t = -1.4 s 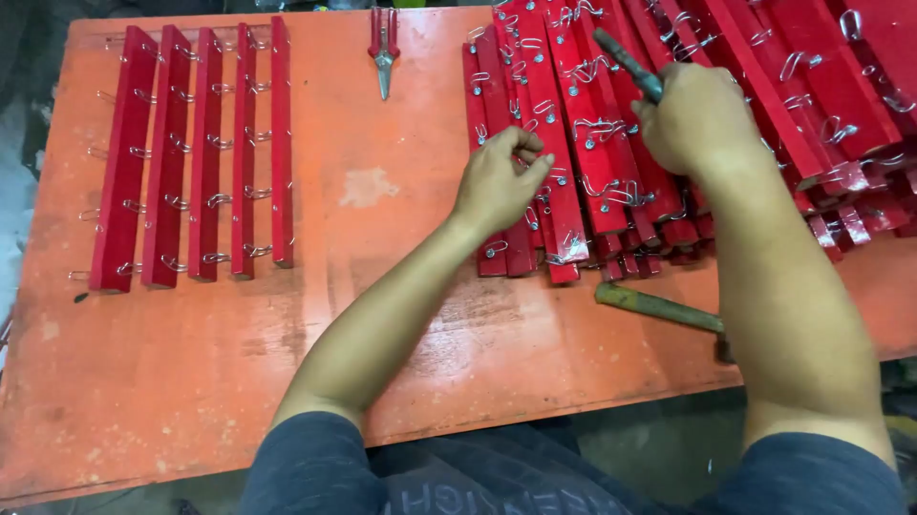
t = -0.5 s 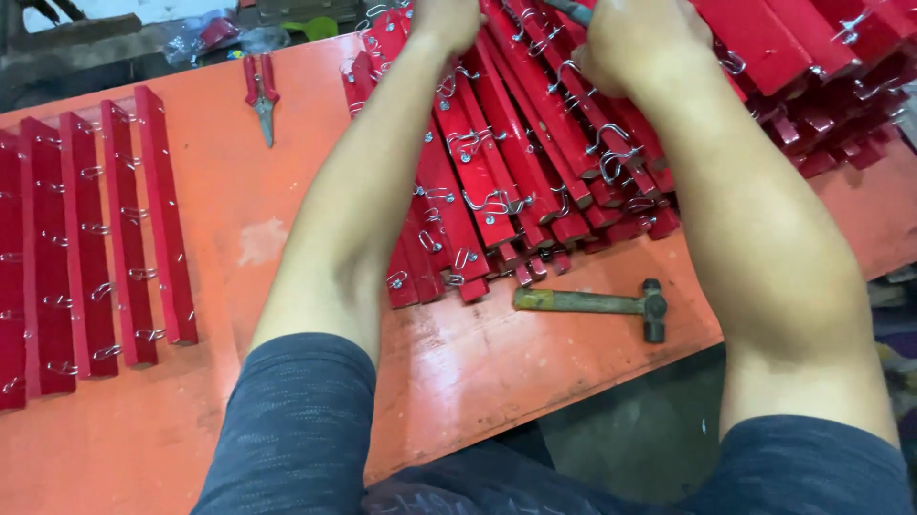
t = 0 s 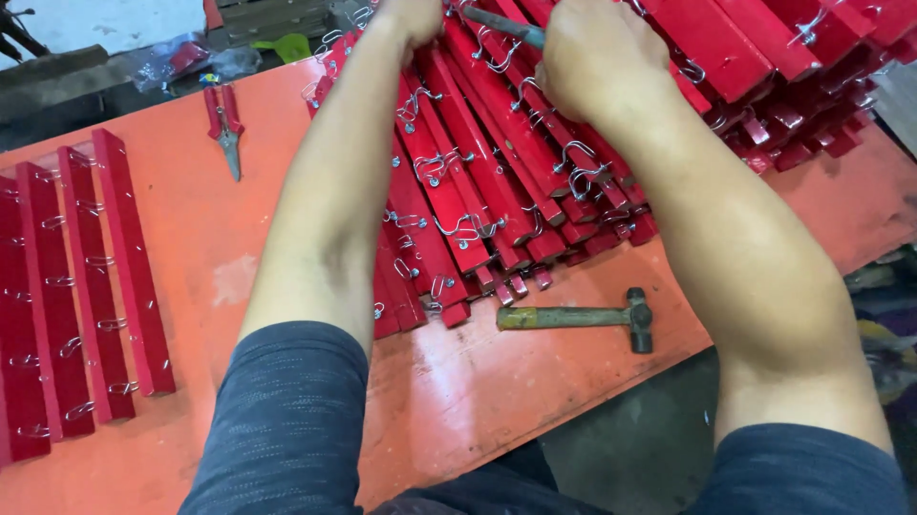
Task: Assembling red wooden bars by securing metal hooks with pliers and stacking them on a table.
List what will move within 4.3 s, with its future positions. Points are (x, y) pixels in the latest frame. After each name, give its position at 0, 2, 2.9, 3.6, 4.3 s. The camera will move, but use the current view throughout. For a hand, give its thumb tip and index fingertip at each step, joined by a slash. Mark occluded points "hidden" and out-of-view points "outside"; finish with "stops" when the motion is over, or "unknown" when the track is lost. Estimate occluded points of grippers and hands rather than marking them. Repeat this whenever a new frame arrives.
pliers with teal handles: (521, 31) (539, 21) (155, 199) (161, 283) (103, 295)
red wooden bar with metal hooks: hidden (492, 75) (176, 335) (217, 426) (197, 433)
left hand: (422, 22)/(429, 20) outside (116, 271)/(128, 247) (162, 367)/(178, 339) (17, 316)/(32, 302)
right hand: (556, 70)/(567, 56) (499, 52)/(526, 53) (98, 227)/(145, 236) (121, 317)/(161, 313) (66, 335)/(117, 323)

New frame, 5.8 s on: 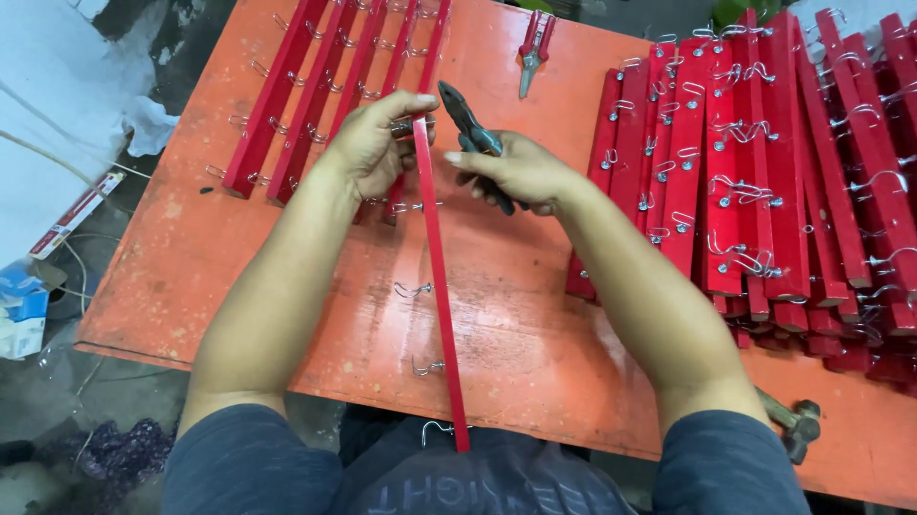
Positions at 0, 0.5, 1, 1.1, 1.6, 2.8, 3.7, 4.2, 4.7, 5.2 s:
pliers with teal handles: (476, 137) (502, 147) (500, 142) (502, 142) (477, 165) (478, 182) (466, 157) (445, 162) (473, 182) (479, 211)
red wooden bar with metal hooks: (440, 283) (437, 286) (442, 281) (442, 281) (434, 283) (440, 276) (444, 259) (424, 264) (412, 271) (418, 280)
left hand: (429, 97)/(427, 111) (430, 109)/(429, 113) (439, 118)/(436, 122) (440, 118)/(436, 122) (420, 122)/(424, 114) (436, 116)/(431, 121) (378, 140)/(396, 158) (405, 172)/(415, 176) (418, 209)/(413, 188) (425, 223)/(418, 192)
right hand: (448, 158)/(463, 167) (507, 156)/(499, 176) (503, 150)/(498, 169) (503, 149)/(500, 169) (471, 131)/(485, 186) (466, 200)/(458, 191) (434, 200)/(449, 168) (410, 209)/(426, 172) (475, 187)/(473, 199) (491, 216)/(476, 221)

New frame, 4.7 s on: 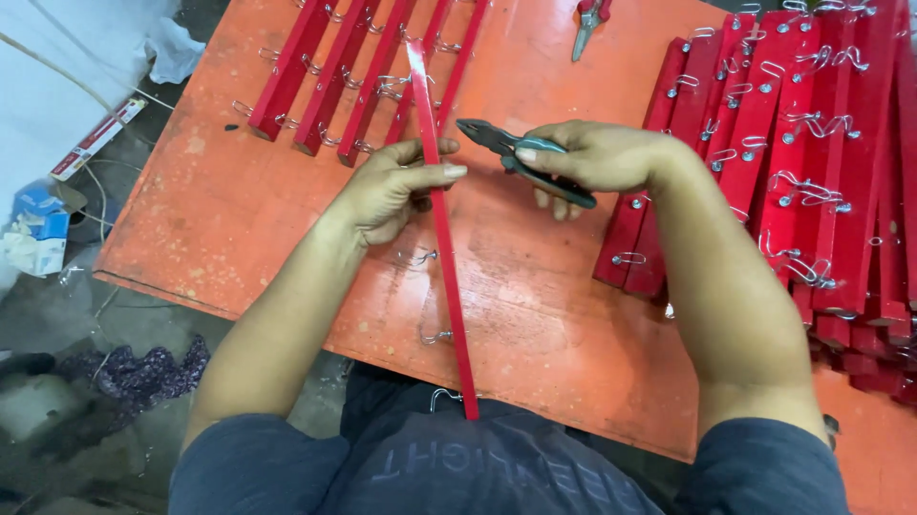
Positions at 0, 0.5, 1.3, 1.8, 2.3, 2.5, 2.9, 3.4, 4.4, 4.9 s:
pliers with teal handles: (521, 152) (525, 185) (536, 179) (513, 201) (482, 233) (495, 213) (516, 172) (541, 128) (529, 137) (520, 136)
red wooden bar with metal hooks: (444, 240) (450, 250) (457, 247) (450, 246) (452, 247) (458, 228) (486, 208) (515, 172) (496, 170) (487, 169)
left hand: (458, 175)/(454, 151) (465, 192)/(460, 156) (470, 189)/(468, 156) (461, 183)/(456, 155) (464, 174)/(459, 154) (472, 149)/(466, 141) (496, 112)/(491, 112) (491, 125)/(473, 81) (451, 159)/(458, 164) (448, 165)/(458, 166)
right hand: (524, 158)/(518, 170) (540, 192)/(519, 195) (543, 182)/(538, 200) (511, 175)/(519, 221) (491, 212)/(478, 249) (498, 205)/(481, 232) (488, 207)/(491, 184) (520, 155)/(510, 134) (499, 172)/(505, 141) (491, 173)/(497, 145)

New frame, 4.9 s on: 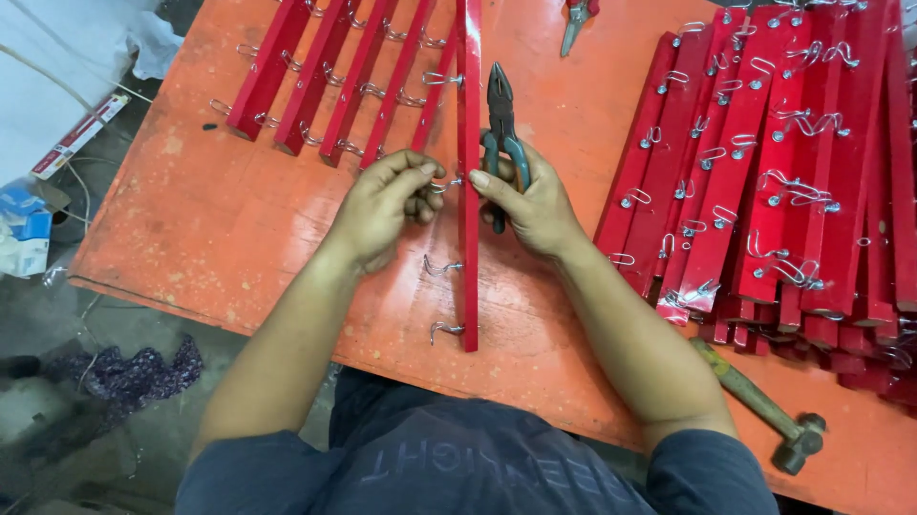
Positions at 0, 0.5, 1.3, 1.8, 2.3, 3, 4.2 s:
pliers with teal handles: (503, 137) (503, 142) (501, 144) (501, 146) (500, 153) (499, 164) (505, 157)
red wooden bar with metal hooks: (470, 172) (469, 166) (462, 172) (459, 179) (457, 187) (470, 192) (472, 185)
left hand: (429, 168)/(441, 169) (431, 163)/(445, 165) (450, 149)/(462, 147) (464, 174)/(474, 154) (474, 176)/(478, 158) (461, 159)/(477, 158) (435, 179)/(448, 185)
right hand: (474, 177)/(480, 146) (481, 158)/(478, 134) (474, 170)/(478, 136) (467, 180)/(477, 143) (466, 186)/(476, 151) (478, 183)/(479, 169) (473, 188)/(483, 160)

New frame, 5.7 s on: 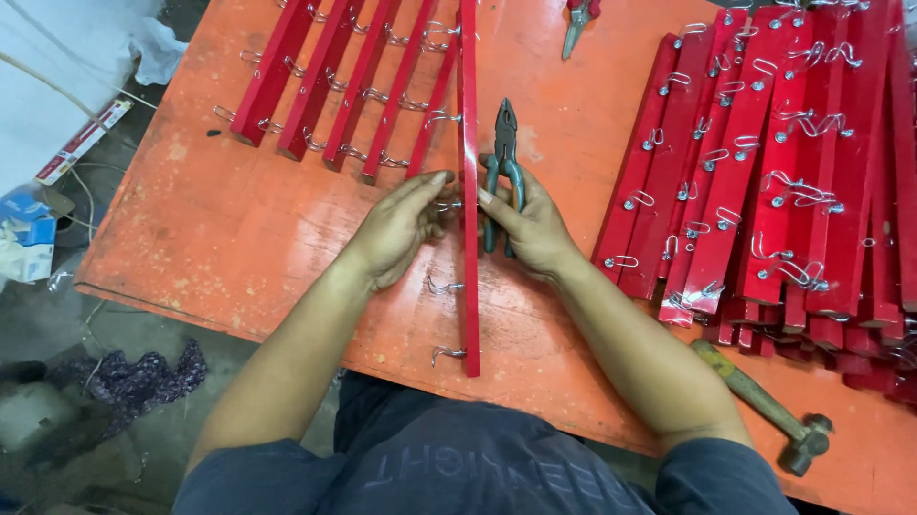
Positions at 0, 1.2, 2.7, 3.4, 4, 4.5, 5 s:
pliers with teal handles: (504, 167) (488, 181) (520, 254) (514, 259) (478, 266) (506, 214) (537, 137)
red wooden bar with metal hooks: (470, 197) (455, 221) (443, 235) (437, 236) (433, 205) (449, 166) (500, 165)
left hand: (443, 179)/(458, 172) (458, 227)/(477, 191) (466, 262)/(460, 218) (463, 261)/(454, 218) (460, 211)/(448, 180) (452, 155)/(451, 133) (476, 175)/(454, 142)
right hand: (476, 197)/(480, 161) (469, 212)/(468, 196) (536, 258)/(512, 251) (511, 249)/(523, 280) (467, 245)/(466, 300) (497, 216)/(489, 231) (530, 161)/(524, 159)

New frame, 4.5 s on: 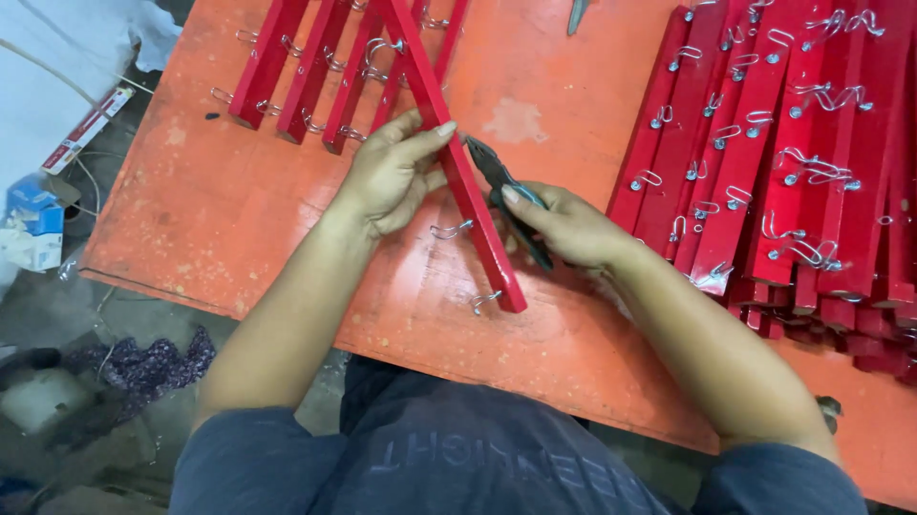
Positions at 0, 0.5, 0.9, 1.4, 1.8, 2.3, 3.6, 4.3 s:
pliers with teal handles: (506, 192) (537, 109) (572, 78) (589, 62) (504, 122) (485, 146) (518, 175) (523, 175)
red wooden bar with metal hooks: (447, 143) (499, 140) (545, 123) (515, 99) (474, 189) (461, 213) (455, 229) (457, 237)
left hand: (450, 131)/(449, 109) (474, 149)/(451, 117) (486, 133)/(489, 78) (509, 154)/(486, 133) (414, 148)/(432, 142) (372, 27)/(460, 63) (448, 68)/(470, 68) (460, 79)/(471, 96)
right hand: (497, 194)/(489, 210) (530, 134)/(524, 133) (576, 93)/(566, 134) (571, 78)/(550, 78) (476, 151)/(486, 156) (460, 179)/(475, 187) (519, 174)/(513, 189) (532, 173)/(513, 182)

